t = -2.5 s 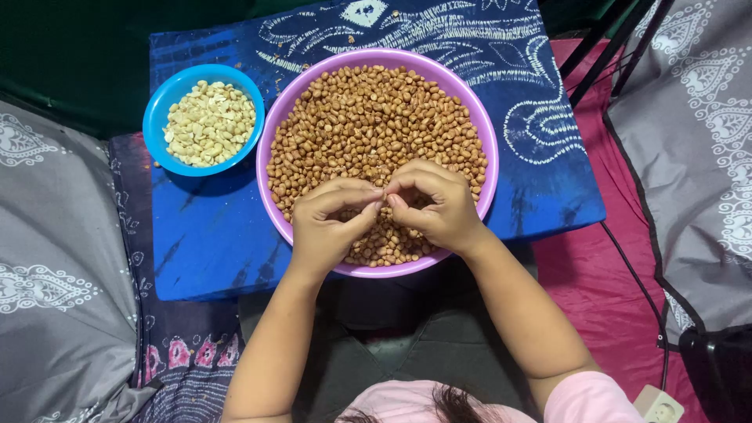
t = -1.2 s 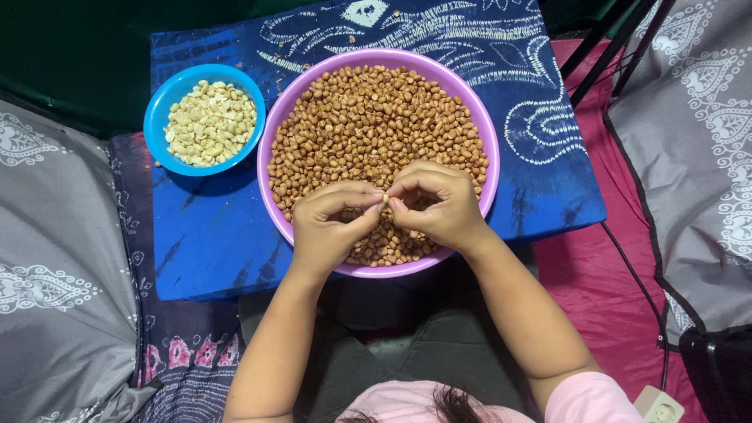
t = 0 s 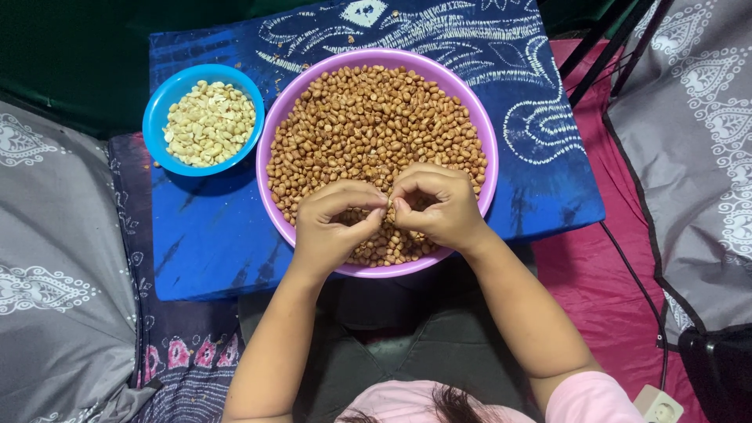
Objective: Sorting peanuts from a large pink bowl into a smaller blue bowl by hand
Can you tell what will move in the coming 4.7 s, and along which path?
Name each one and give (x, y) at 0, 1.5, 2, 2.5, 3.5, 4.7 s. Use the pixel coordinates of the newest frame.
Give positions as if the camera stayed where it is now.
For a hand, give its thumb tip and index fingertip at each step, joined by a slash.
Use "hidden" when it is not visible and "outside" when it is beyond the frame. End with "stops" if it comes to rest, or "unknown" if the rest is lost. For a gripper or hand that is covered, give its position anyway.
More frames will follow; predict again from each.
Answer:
peanut: (389, 203) (389, 199) (377, 196) (373, 192) (377, 193) (382, 196)
left hand: (384, 209)/(386, 202) (385, 206)/(386, 196) (380, 205)/(380, 184) (376, 198)/(373, 181) (375, 197)/(377, 181) (383, 202)/(383, 190)
right hand: (388, 196)/(391, 203) (391, 196)/(391, 200) (404, 188)/(410, 210) (388, 190)/(385, 197) (393, 191)/(390, 193) (387, 193)/(386, 195)

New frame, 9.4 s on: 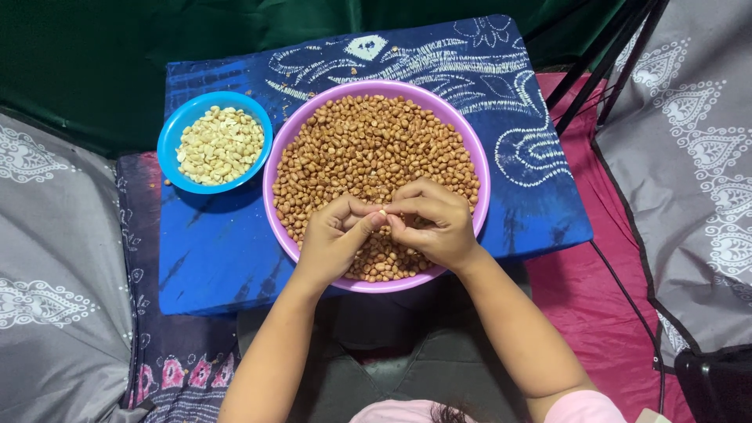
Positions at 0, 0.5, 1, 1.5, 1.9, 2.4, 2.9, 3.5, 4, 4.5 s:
left hand: (375, 218)/(378, 211) (390, 224)/(389, 213) (382, 219)/(383, 197) (379, 218)/(378, 200) (383, 220)/(381, 209) (384, 222)/(387, 211) (370, 212)/(378, 202) (374, 214)/(375, 204) (375, 215)/(376, 204) (380, 218)/(380, 212)
right hand: (386, 211)/(385, 211) (391, 208)/(390, 212) (401, 203)/(395, 208) (387, 201)/(385, 202) (383, 207)/(383, 208) (389, 207)/(391, 213) (396, 206)/(391, 212) (383, 209)/(381, 204) (381, 217)/(378, 207) (380, 220)/(380, 214)

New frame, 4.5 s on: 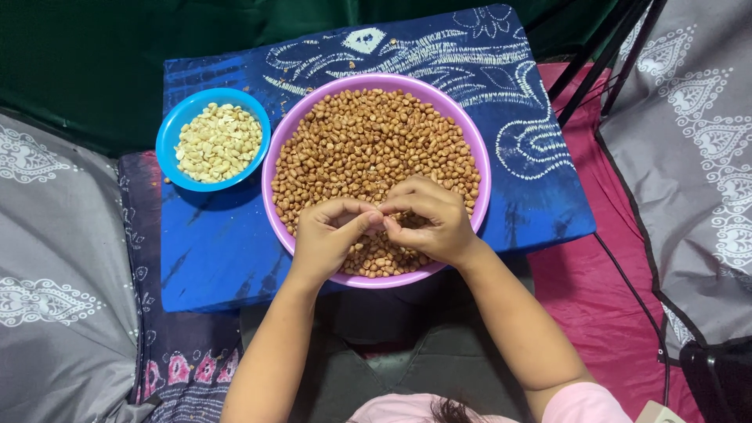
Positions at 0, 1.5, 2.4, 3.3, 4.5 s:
peanut: (381, 214) (362, 174) hidden hidden hidden
left hand: (379, 214)/(379, 207) (359, 179)/(364, 168) (362, 188)/(371, 197) (394, 260)/(393, 236) (385, 201)/(387, 195)
right hand: (379, 215)/(379, 209) (367, 173)/(364, 167) (424, 165)/(416, 161) (410, 257)/(407, 234) (417, 195)/(413, 184)

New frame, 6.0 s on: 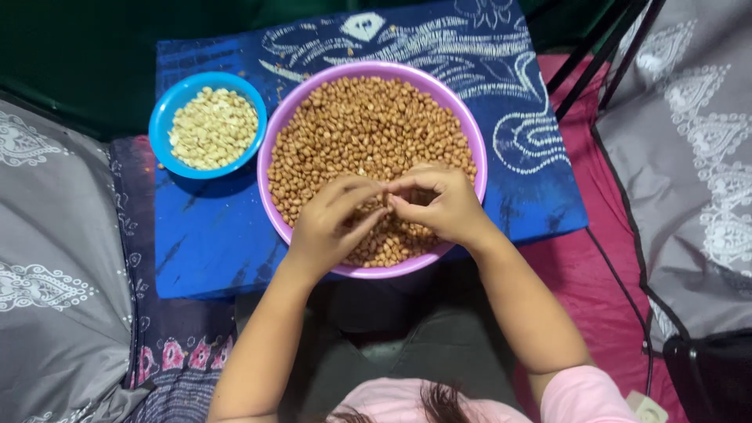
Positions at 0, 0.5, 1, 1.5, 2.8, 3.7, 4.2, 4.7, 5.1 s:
peanut: (388, 194) (376, 190) (378, 198) stops
left hand: (383, 211)/(383, 191) (375, 195)/(375, 187) (375, 202)/(376, 196) (376, 205)/(368, 197) (370, 202)/(369, 194) (375, 205)/(376, 197) (374, 204)/(376, 200) stops
right hand: (388, 201)/(387, 195) (381, 193)/(374, 183) (376, 196)/(379, 192) (374, 197)/(372, 194) (373, 199)/(372, 195) (376, 194)/(376, 196) (378, 199)/(379, 202) stops

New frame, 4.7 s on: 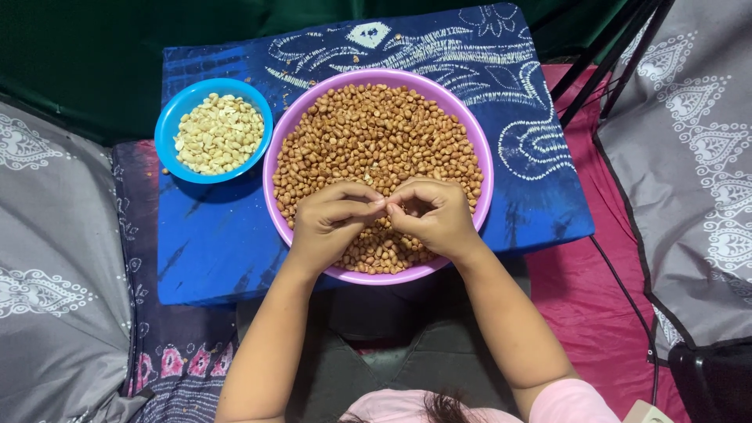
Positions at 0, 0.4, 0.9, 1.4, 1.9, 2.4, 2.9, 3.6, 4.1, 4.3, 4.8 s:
left hand: (383, 209)/(385, 210) (380, 208)/(384, 207) (383, 211)/(385, 206) (380, 209)/(386, 195) (375, 210)/(373, 197) (380, 210)/(379, 192) (375, 213)/(371, 198) (382, 210)/(379, 198) (382, 212)/(382, 199) (381, 210)/(381, 195) (376, 206)/(376, 191)

